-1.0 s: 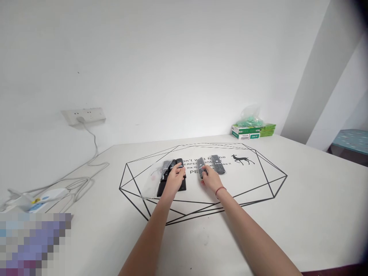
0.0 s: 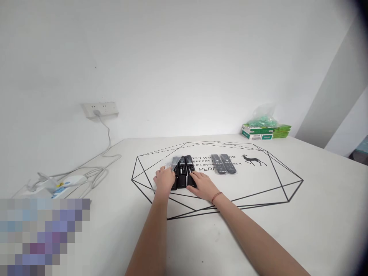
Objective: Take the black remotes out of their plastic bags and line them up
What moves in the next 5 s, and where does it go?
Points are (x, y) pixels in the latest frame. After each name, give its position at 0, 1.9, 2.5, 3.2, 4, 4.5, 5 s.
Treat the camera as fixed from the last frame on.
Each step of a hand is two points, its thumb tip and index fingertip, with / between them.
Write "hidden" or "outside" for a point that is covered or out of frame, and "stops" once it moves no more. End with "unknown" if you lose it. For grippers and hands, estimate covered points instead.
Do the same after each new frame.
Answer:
black remote control: (190, 165) (195, 167) (197, 161) (193, 170) (182, 180) (187, 174) (178, 171)
clear plastic bag: hidden (163, 172) (163, 172) (156, 162) (158, 160) (173, 156) (176, 166)
left hand: (172, 171)/(172, 170) (195, 171)/(190, 164) (200, 167)/(195, 164) (154, 159)/(154, 161) (157, 157)/(154, 160) (178, 155)/(176, 155) (176, 157)/(182, 158)
right hand: (188, 187)/(189, 175) (199, 173)/(200, 170) (197, 178)/(198, 169) (196, 181)/(196, 184) (189, 191)/(190, 193) (191, 180)/(190, 185) (188, 192)/(185, 179)

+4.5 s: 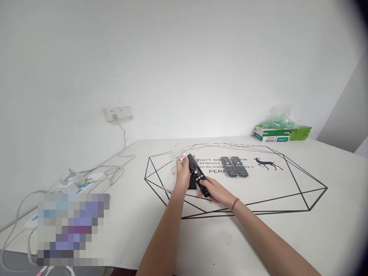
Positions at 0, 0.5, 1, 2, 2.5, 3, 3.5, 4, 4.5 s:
black remote control: (198, 175) (189, 172) (202, 158) (209, 160) (211, 161) (212, 157) (249, 164) stops
clear plastic bag: (184, 157) (187, 167) (202, 157) (209, 160) (211, 161) (213, 157) (249, 164) stops
left hand: (188, 157)/(186, 156) (187, 158)/(192, 159) (207, 163)/(209, 162) (216, 177)/(217, 167) (208, 166)/(211, 170) (209, 165)/(206, 161) (199, 163)/(201, 161) (177, 168)/(179, 166) (182, 169)/(184, 167)
right hand: (201, 181)/(200, 186) (198, 193)/(195, 180) (210, 177)/(208, 163) (216, 178)/(210, 163) (219, 171)/(211, 164) (223, 163)/(222, 160) (258, 169)/(254, 168) (217, 173)/(218, 164) (194, 196)/(193, 186)

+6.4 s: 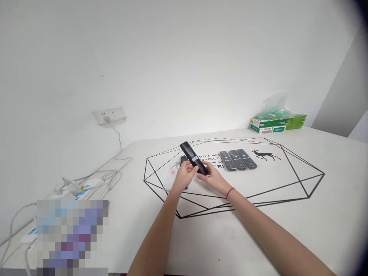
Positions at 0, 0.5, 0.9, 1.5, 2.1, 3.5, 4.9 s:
black remote control: (194, 158) (202, 165) (196, 171) (189, 181) (192, 175) (203, 154) (259, 143)
clear plastic bag: (173, 170) (171, 172) (168, 167) (159, 163) (185, 161) (203, 154) (259, 143)
left hand: (199, 168)/(196, 164) (174, 173)/(170, 174) (163, 161)/(165, 161) (156, 163)/(156, 160) (184, 159)/(187, 159) (208, 171)/(205, 161) (190, 161)/(186, 158)
right hand: (198, 175)/(199, 166) (205, 176)/(204, 177) (197, 176)/(197, 179) (190, 184)/(190, 189) (192, 179)/(194, 184) (208, 173)/(202, 159) (265, 153)/(262, 151)

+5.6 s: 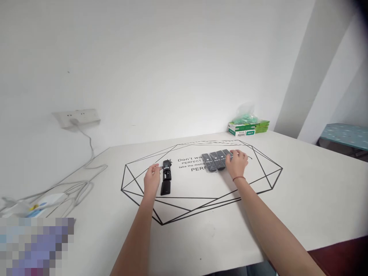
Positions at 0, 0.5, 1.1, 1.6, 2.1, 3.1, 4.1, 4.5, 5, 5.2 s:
black remote control: (167, 170) (167, 170) (173, 174) (180, 169) (174, 166) (185, 168) (175, 185) (173, 184) (169, 180) (168, 171)
clear plastic bag: (156, 177) (156, 177) (156, 177) (156, 177) (156, 177) (156, 177) (145, 169) (155, 165) (166, 174) (168, 171)
black battery cover: (166, 188) (165, 188) (179, 200) (187, 177) (176, 179) hidden hidden hidden hidden hidden
left hand: (158, 168)/(159, 165) (156, 175)/(158, 174) (174, 178)/(170, 176) (182, 176)/(178, 171) (170, 164)/(178, 163) (180, 169)/(180, 166) (144, 169)/(144, 168) (156, 165)/(158, 164) (165, 167)/(168, 165) (168, 166)/(173, 166)
right hand: (227, 156)/(227, 154) (165, 197)/(165, 181) (180, 209)/(178, 198) (188, 183)/(185, 175) (181, 185)/(174, 176) (186, 179)/(183, 172) (179, 188)/(178, 189) (176, 186)/(175, 187) (176, 195)/(172, 183) (177, 187)/(178, 171)

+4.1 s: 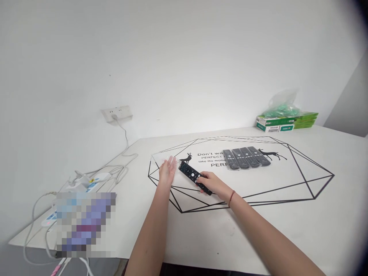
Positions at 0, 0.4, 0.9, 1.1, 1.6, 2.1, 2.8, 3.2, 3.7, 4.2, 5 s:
black remote control: (195, 178) (193, 176) (189, 172) (188, 164) (199, 154) (203, 154) (201, 157) (212, 146) (270, 152) (265, 153) (270, 155)
clear plastic bag: (168, 159) (176, 156) (186, 166) (188, 164) (199, 153) (203, 154) (201, 157) (213, 146) (270, 152) (265, 153) (270, 155)
left hand: (167, 160)/(167, 159) (178, 157)/(179, 156) (186, 160)/(189, 158) (188, 159)/(193, 159) (204, 162)/(205, 160) (209, 166)/(211, 161) (199, 160)/(201, 162) (207, 167)/(203, 160) (206, 170)/(207, 168) (206, 170)/(208, 170) (208, 174)/(212, 174)
right hand: (198, 181)/(197, 182) (196, 178)/(195, 179) (196, 187)/(192, 176) (197, 179)/(198, 165) (207, 173)/(201, 159) (210, 174)/(203, 157) (207, 171)/(203, 158) (225, 152)/(223, 151) (281, 156)/(278, 155) (273, 152)/(270, 150) (208, 178)/(206, 177)

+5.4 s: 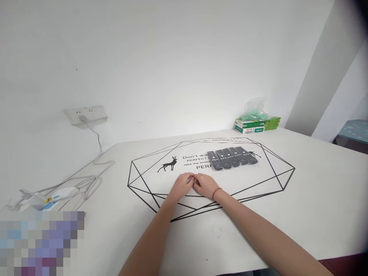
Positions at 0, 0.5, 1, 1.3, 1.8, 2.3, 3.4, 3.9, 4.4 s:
black remote control: (215, 160) (215, 160) (215, 160) (213, 159) (206, 164) (193, 165) (186, 173) (191, 174) (191, 175)
clear plastic bag: (215, 160) (215, 160) (215, 160) (213, 159) (206, 164) (193, 165) (162, 145) (161, 165) (164, 169)
left hand: (194, 179)/(198, 178) (193, 179)/(198, 177) (194, 179)/(197, 178) (194, 179)/(197, 178) (194, 179)/(197, 178) (193, 170)/(198, 173) (170, 160)/(169, 153) (157, 173)/(155, 169) (170, 178)/(166, 175)
right hand: (195, 183)/(193, 181) (194, 183)/(192, 181) (201, 177)/(199, 174) (213, 166)/(218, 161) (208, 175)/(209, 171) (197, 175)/(199, 168) (189, 196)/(191, 188) (198, 192)/(198, 188) (197, 193)/(198, 189)

